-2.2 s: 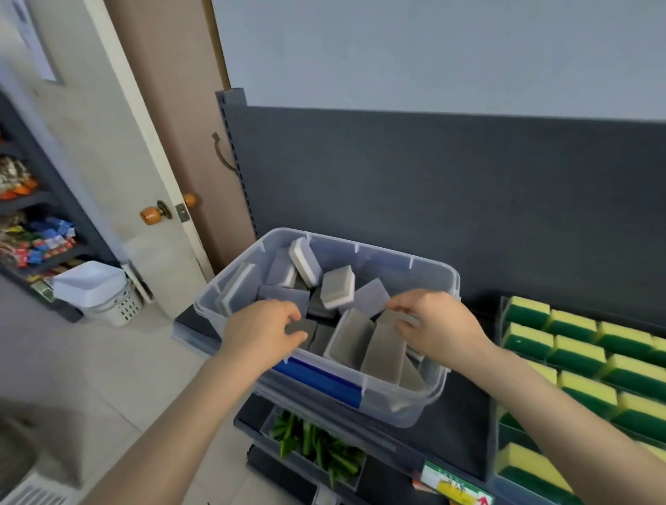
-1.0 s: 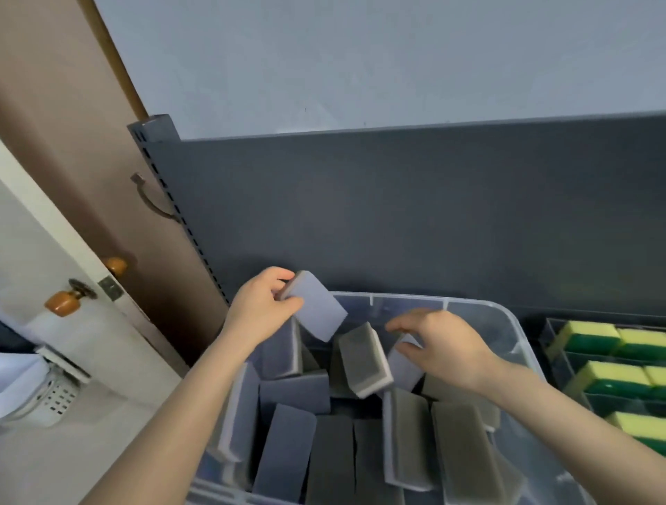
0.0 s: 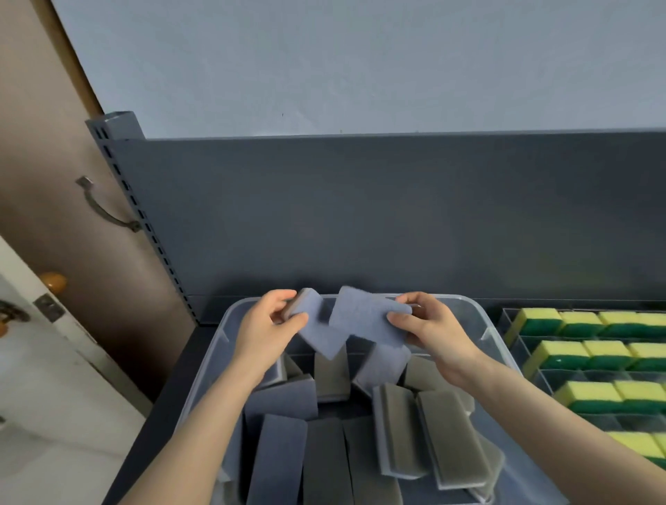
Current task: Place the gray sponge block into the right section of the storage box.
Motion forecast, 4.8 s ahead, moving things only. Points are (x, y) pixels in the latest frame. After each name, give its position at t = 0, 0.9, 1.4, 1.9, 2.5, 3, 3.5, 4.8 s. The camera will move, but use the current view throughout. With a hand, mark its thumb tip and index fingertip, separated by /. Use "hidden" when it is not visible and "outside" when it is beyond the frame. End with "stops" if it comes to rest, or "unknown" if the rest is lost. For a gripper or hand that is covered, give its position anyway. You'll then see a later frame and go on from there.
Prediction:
gray sponge block: (316, 324) (330, 339) (318, 333) (475, 303) outside outside outside outside
gray sponge block: (369, 315) (392, 368) (396, 378) (577, 356) outside outside outside outside
left hand: (302, 317)/(298, 293) (318, 328)/(315, 304) (308, 323)/(304, 300) (469, 291)/(468, 260) outside outside outside outside
right hand: (389, 317)/(393, 312) (403, 377)/(393, 316) (393, 382)/(387, 335) (585, 352)/(587, 298) outside outside outside outside

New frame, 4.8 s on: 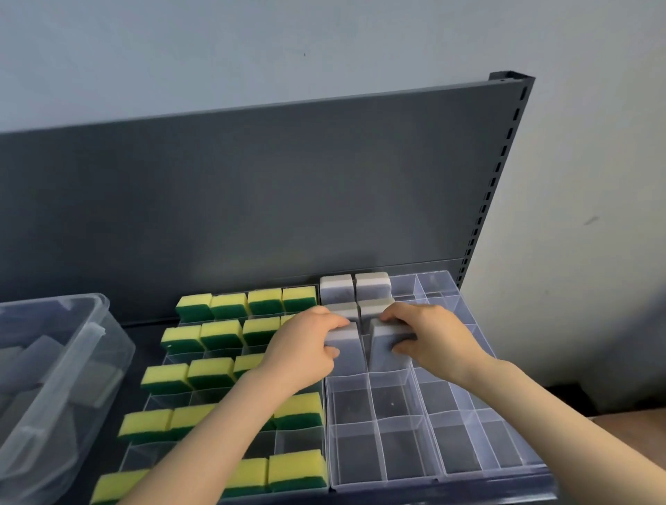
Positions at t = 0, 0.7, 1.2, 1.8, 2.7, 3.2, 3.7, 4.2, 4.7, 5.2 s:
left hand: (338, 341)/(351, 308) (342, 349)/(353, 317) (343, 351)/(352, 313) (207, 356)/(199, 318) outside outside outside outside outside outside
right hand: (397, 342)/(381, 316) (392, 357)/(376, 332) (389, 356)/(374, 328) (277, 356)/(272, 300) outside outside outside outside outside (22, 352)/(48, 337)

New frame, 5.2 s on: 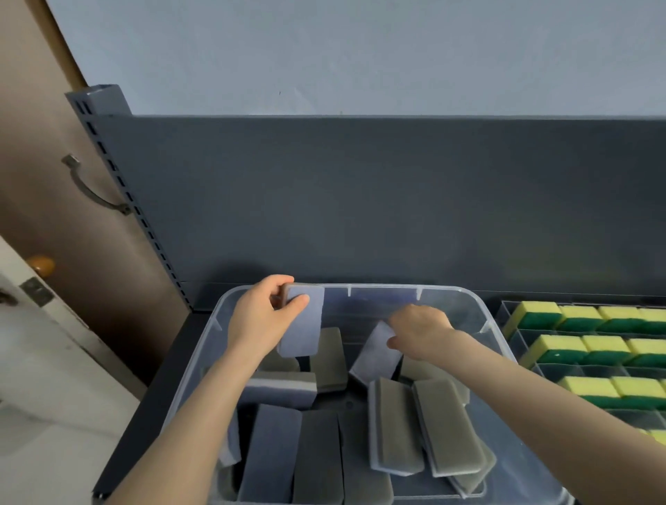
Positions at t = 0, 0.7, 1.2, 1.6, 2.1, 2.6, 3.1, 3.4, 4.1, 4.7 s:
gray sponge block: (302, 321) (311, 317) (326, 321) (395, 320) outside outside outside outside outside outside
gray sponge block: (377, 354) (377, 329) (399, 330) (473, 342) outside outside outside outside outside outside
left hand: (303, 296)/(293, 279) (310, 303)/(303, 286) (323, 313)/(325, 286) (387, 310)/(391, 281) outside outside outside outside outside outside
right hand: (388, 336)/(395, 324) (378, 326)/(379, 293) (401, 331)/(405, 296) (478, 345)/(483, 301) outside outside outside outside outside outside

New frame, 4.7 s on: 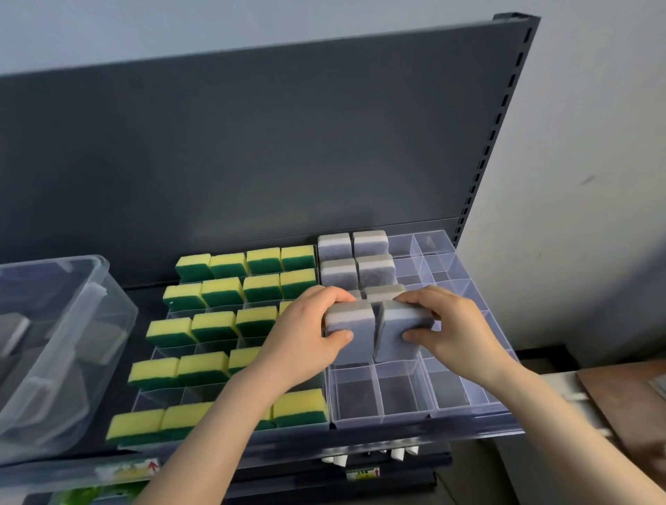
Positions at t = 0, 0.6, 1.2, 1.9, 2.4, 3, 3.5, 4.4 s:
gray sponge block: (350, 332) (352, 345) (352, 345) (362, 339) (369, 335) stops
gray sponge block: (402, 330) (393, 341) (392, 341) (408, 329) stops
left hand: (353, 327)/(357, 296) (348, 343)/(355, 312) (350, 347)/(357, 308) (182, 351)/(169, 323) outside outside outside outside
right hand: (406, 333)/(395, 299) (400, 350)/(383, 325) (402, 351)/(385, 328) (275, 333)/(266, 284) (29, 375)/(26, 331) outside outside outside

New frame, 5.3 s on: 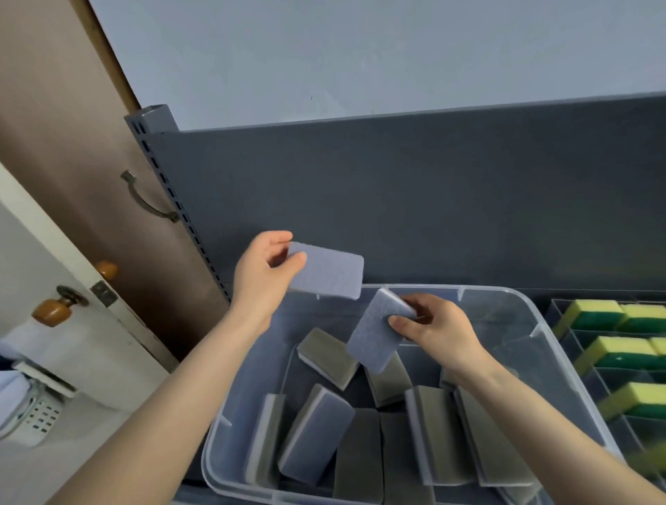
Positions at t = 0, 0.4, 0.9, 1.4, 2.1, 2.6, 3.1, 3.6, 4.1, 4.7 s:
gray sponge block: (380, 330) (395, 319) (444, 338) (557, 377) outside outside outside outside outside outside
gray sponge block: (325, 271) (348, 330) (363, 310) (464, 336) outside outside outside outside outside outside
left hand: (305, 256)/(296, 233) (365, 332)/(356, 305) (376, 296)/(365, 268) (467, 323)/(462, 289) outside outside outside outside outside outside
right hand: (393, 318)/(393, 306) (403, 307)/(405, 289) (455, 330)/(458, 299) (573, 372)/(579, 338) outside outside outside outside outside outside

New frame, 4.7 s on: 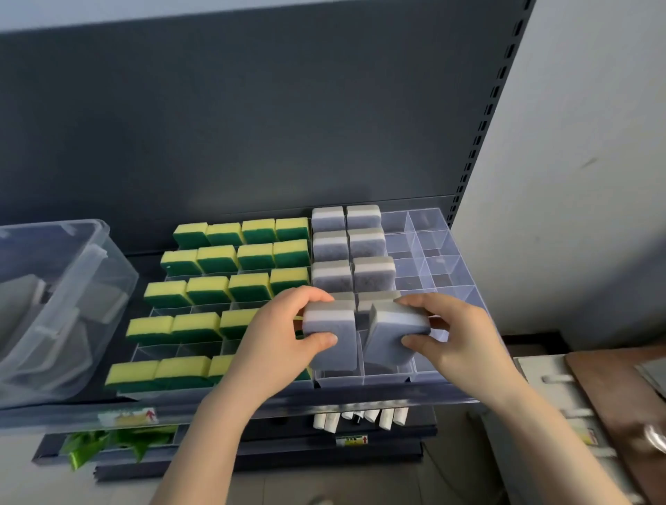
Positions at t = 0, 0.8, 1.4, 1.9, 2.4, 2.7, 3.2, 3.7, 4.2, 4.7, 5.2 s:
gray sponge block: (395, 333) (392, 346) (384, 353) (391, 354) (391, 354) (391, 354) hidden hidden hidden hidden hidden
gray sponge block: (331, 335) (337, 352) (337, 357) (340, 357) (340, 357) (340, 357) hidden hidden hidden hidden hidden
gray sponge block: (33, 334) (33, 334) (33, 334) (33, 334) (33, 334) (33, 334) (33, 334) (33, 334) (17, 340) outside outside
left hand: (335, 335)/(336, 298) (342, 353)/(346, 322) (338, 360)/(342, 331) (338, 339)/(331, 294) (162, 332)/(148, 311) outside outside outside outside outside outside
right hand: (403, 337)/(393, 300) (405, 344)/(389, 309) (402, 352)/(379, 326) (397, 324)/(387, 285) (268, 319)/(262, 277) (112, 339)/(116, 286) outside (22, 330)/(39, 307) (13, 325)/(16, 305) outside (4, 321)/(14, 304)

